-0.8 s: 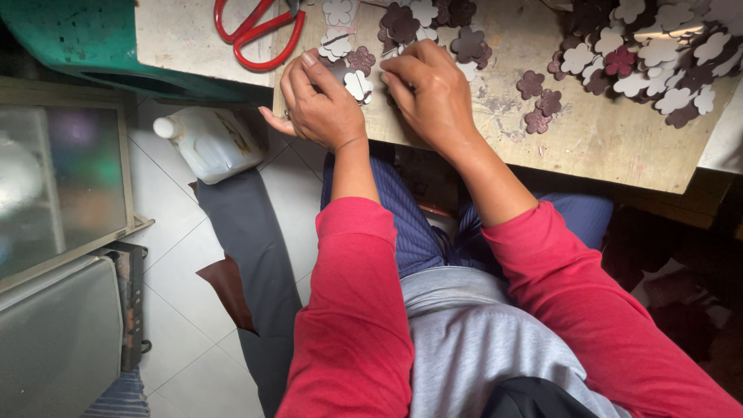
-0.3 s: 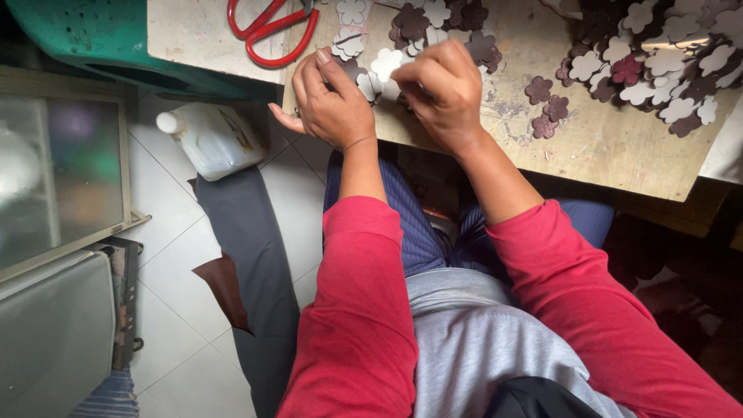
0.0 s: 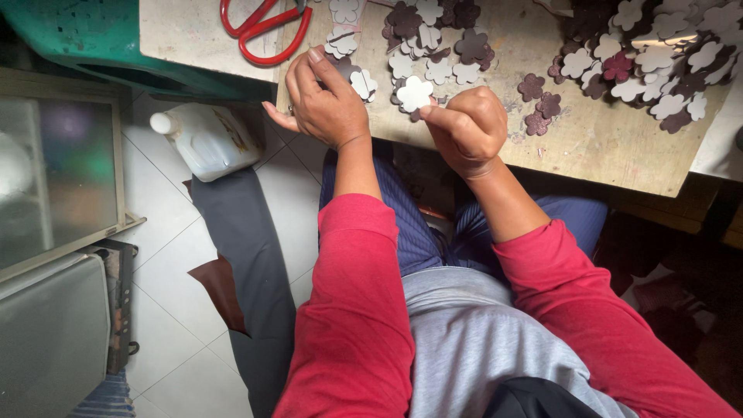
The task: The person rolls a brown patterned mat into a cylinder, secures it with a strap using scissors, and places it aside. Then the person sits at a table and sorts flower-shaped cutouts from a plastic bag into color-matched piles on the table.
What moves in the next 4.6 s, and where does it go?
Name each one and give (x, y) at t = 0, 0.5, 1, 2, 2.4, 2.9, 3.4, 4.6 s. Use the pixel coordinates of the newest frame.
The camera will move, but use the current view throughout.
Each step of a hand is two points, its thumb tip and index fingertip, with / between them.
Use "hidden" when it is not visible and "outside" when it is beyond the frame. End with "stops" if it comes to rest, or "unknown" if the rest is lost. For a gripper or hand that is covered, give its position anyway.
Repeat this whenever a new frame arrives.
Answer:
brown and white flower cutout: (414, 94) (430, 104) (434, 118) (429, 118) (426, 118) (426, 118) (426, 118) hidden
brown and white flower cutout: hidden hidden hidden hidden (423, 69) (404, 31) (446, 119) (425, 120)
right hand: (422, 103)/(426, 110) (441, 108)/(452, 90) (443, 125)/(449, 98) (388, 80)/(406, 61) (433, 65)/(428, 60) (409, 37)/(415, 22) (456, 114)/(462, 111) (412, 57)/(420, 28)

